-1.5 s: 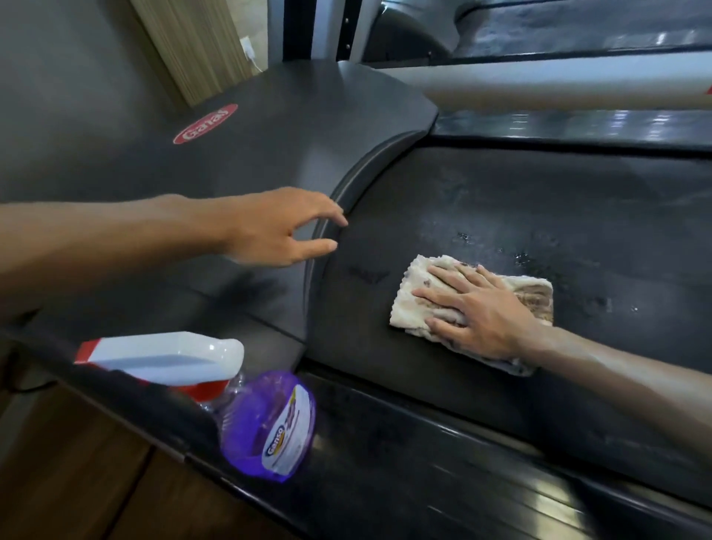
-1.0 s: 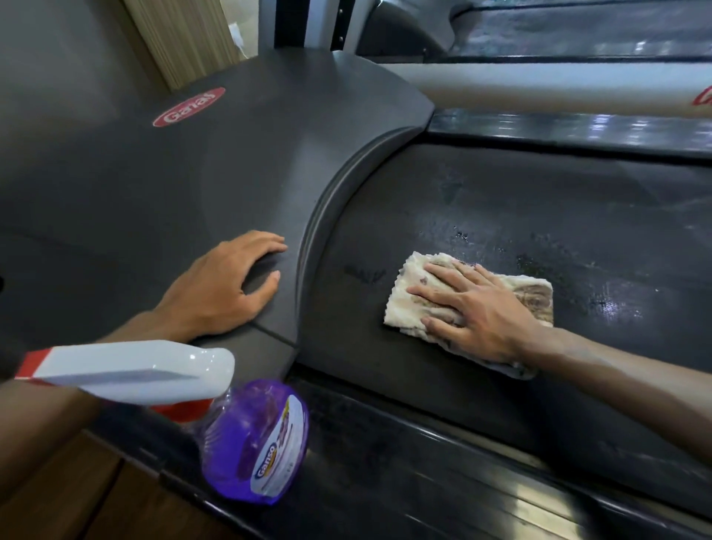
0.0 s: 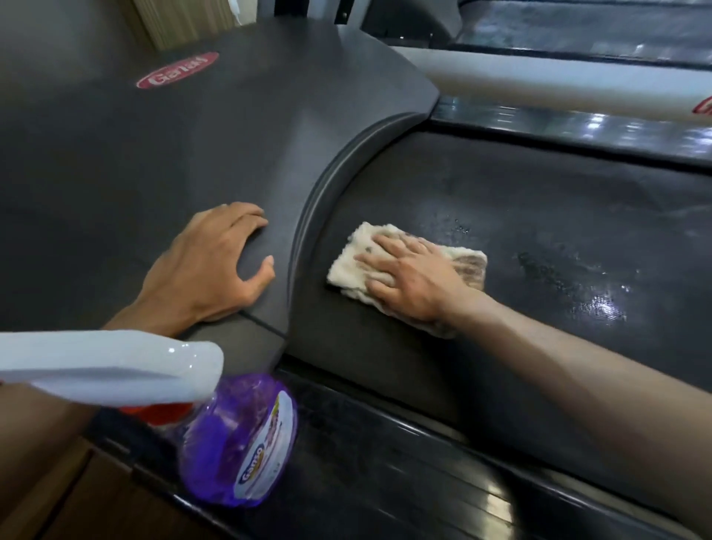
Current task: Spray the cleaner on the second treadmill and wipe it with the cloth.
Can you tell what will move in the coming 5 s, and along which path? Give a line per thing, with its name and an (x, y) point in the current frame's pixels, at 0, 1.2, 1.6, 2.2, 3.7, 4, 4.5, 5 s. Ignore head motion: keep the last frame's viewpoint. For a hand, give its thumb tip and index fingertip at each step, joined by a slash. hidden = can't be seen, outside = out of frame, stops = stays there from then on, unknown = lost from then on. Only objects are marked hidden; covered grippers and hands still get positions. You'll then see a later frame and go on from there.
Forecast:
stained white cloth: (408, 276) (408, 276) (408, 288) (371, 324) (418, 305) (444, 290) (525, 308) (519, 304)
left hand: (270, 260)/(260, 226) (257, 274)/(261, 235) (258, 273)/(260, 235) (258, 271)/(261, 233) (259, 240)/(263, 203) (297, 168)/(309, 130) (430, 194)/(431, 152) (389, 314)/(382, 273)
right hand: (367, 280)/(356, 257) (365, 279)/(358, 257) (367, 297)/(356, 268) (325, 342)/(311, 309) (380, 315)/(363, 283) (407, 295)/(388, 265) (487, 309)/(454, 278) (482, 306)/(453, 275)

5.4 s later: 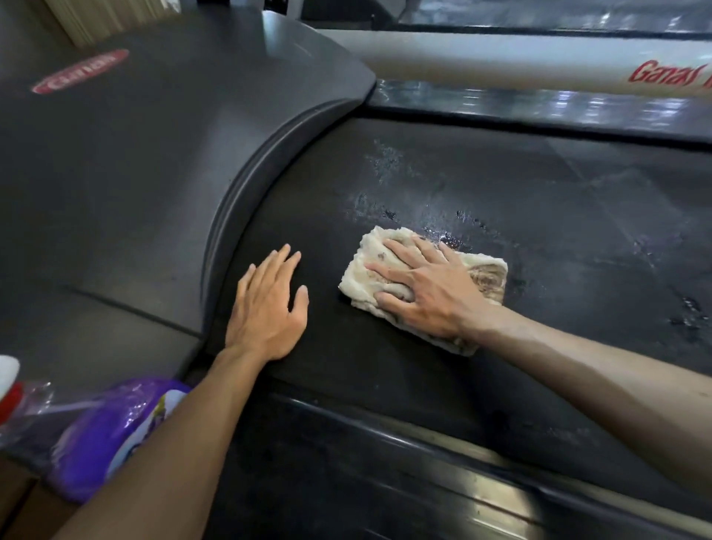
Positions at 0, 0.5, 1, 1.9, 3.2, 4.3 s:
stained white cloth: (424, 287) (439, 299) (418, 309) (445, 284) (449, 254) (412, 213)
left hand: (299, 286)/(294, 249) (299, 286)/(295, 251) (303, 281)/(296, 245) (323, 278)/(314, 239) stops
right hand: (380, 290)/(365, 264) (400, 313)/(380, 282) (381, 325)/(361, 293) (415, 293)/(393, 266) (411, 255)/(400, 234) (368, 204)/(371, 192)

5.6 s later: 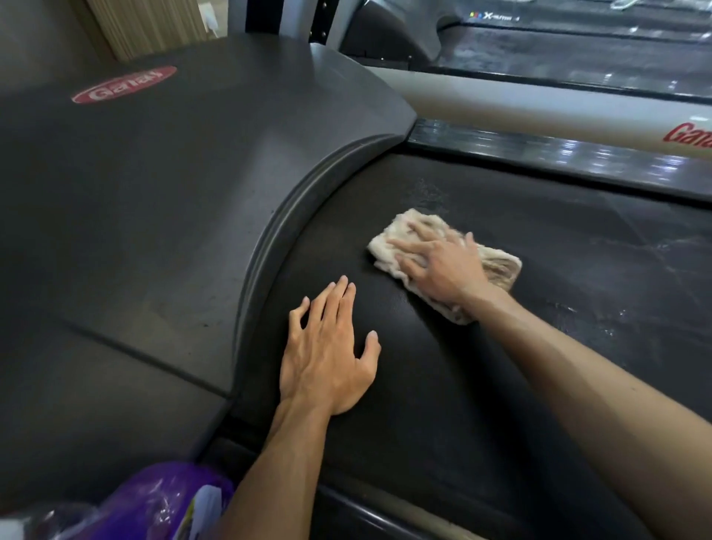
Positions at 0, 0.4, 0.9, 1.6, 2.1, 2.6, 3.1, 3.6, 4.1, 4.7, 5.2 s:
stained white cloth: (444, 264) (385, 255) (401, 232) (353, 257) (368, 246) (471, 240) (459, 244) (447, 243) (444, 242) (441, 252) (468, 226)
left hand: (373, 331)/(351, 280) (374, 329)/(351, 278) (373, 330)/(351, 279) (374, 329)/(351, 286) (374, 331)/(353, 280) (373, 331)/(351, 278) (374, 331)/(352, 278) (376, 329)/(353, 277) (376, 331)/(353, 278) (380, 265)/(359, 235) (406, 242)/(392, 206)
right hand: (398, 255)/(388, 240) (343, 256)/(333, 243) (354, 229)/(342, 221) (323, 268)/(292, 266) (341, 256)/(315, 245) (418, 239)/(419, 212) (410, 234)/(405, 219) (398, 235)/(391, 220) (399, 235)/(391, 219) (405, 253)/(388, 236) (432, 225)/(414, 215)

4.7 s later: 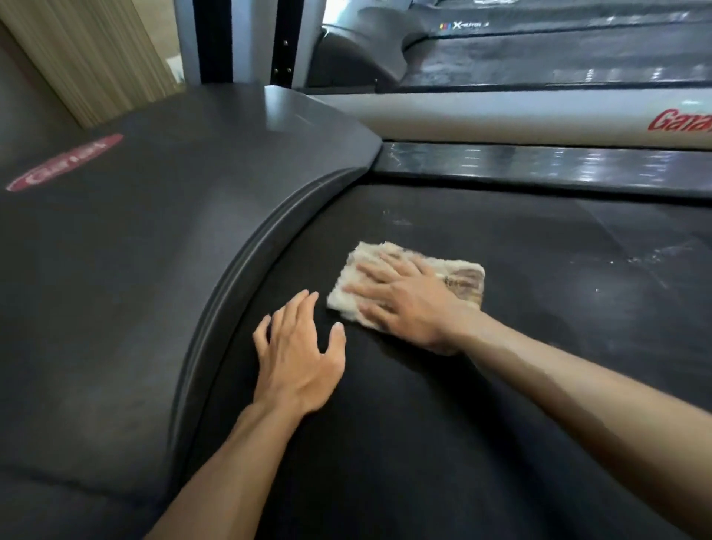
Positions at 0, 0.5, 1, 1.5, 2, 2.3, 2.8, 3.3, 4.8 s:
stained white cloth: (407, 293) (434, 260) (453, 251) (440, 223) (420, 223) (447, 236) (419, 225) (384, 213) (382, 227)
left hand: (336, 321)/(314, 288) (366, 289)/(352, 248) (374, 295)/(366, 258) (391, 321)/(380, 269) (390, 321)/(378, 270) (393, 321)/(378, 273) (341, 334)/(366, 280) (343, 339)/(363, 283) (349, 342)/(370, 283)
right hand: (367, 299)/(351, 281) (394, 264)/(378, 252) (413, 248)/(400, 239) (398, 217)/(395, 211) (377, 217)/(375, 206) (399, 226)/(399, 217) (373, 213)/(375, 203) (338, 211)/(338, 204) (349, 234)/(340, 224)

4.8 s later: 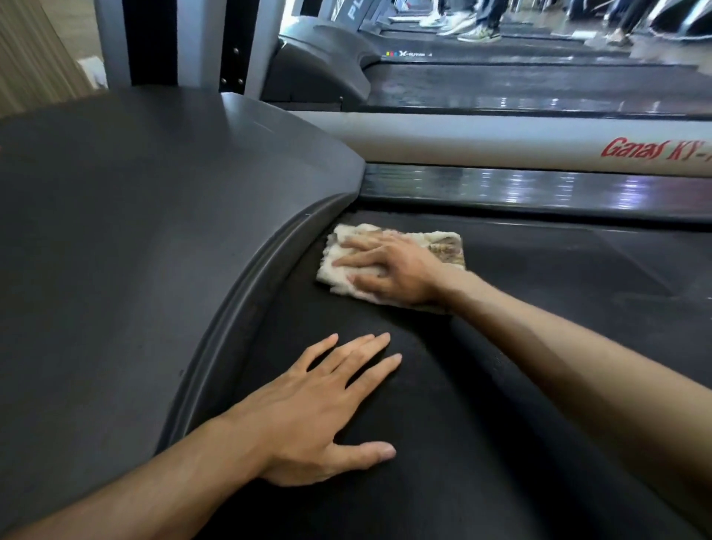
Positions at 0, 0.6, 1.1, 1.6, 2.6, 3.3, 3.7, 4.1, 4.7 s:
stained white cloth: (392, 266) (471, 265) (513, 294) (543, 325) outside outside outside outside outside
left hand: (394, 448)/(406, 351) (392, 447)/(406, 353) (425, 418)/(421, 326) (522, 351)/(488, 254) outside outside outside/(585, 539) outside outside/(592, 539)
right hand: (352, 277)/(336, 264) (414, 259)/(409, 244) (461, 287)/(437, 270) (485, 320)/(466, 297) outside outside outside outside outside

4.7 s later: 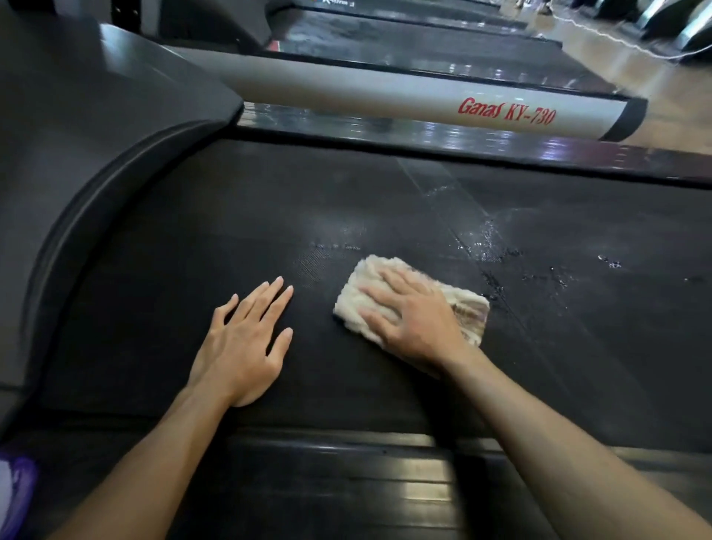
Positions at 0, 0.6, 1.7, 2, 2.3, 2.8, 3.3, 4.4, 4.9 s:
stained white cloth: (412, 312) (390, 281) (431, 268) (386, 249) (421, 227) (402, 202) (380, 197) (366, 201) (340, 176)
left hand: (286, 327)/(289, 283) (291, 268)/(285, 232) (301, 267)/(299, 232) (296, 267)/(297, 230) (301, 262)/(300, 227) (307, 215)/(295, 186) stops
right hand: (365, 311)/(360, 282) (345, 282)/(344, 256) (391, 264)/(388, 245) (346, 247)/(345, 229) (381, 212)/(386, 201) (361, 191)/(372, 183) (341, 189)/(349, 180) (331, 192)/(344, 178) (305, 171)/(315, 162)

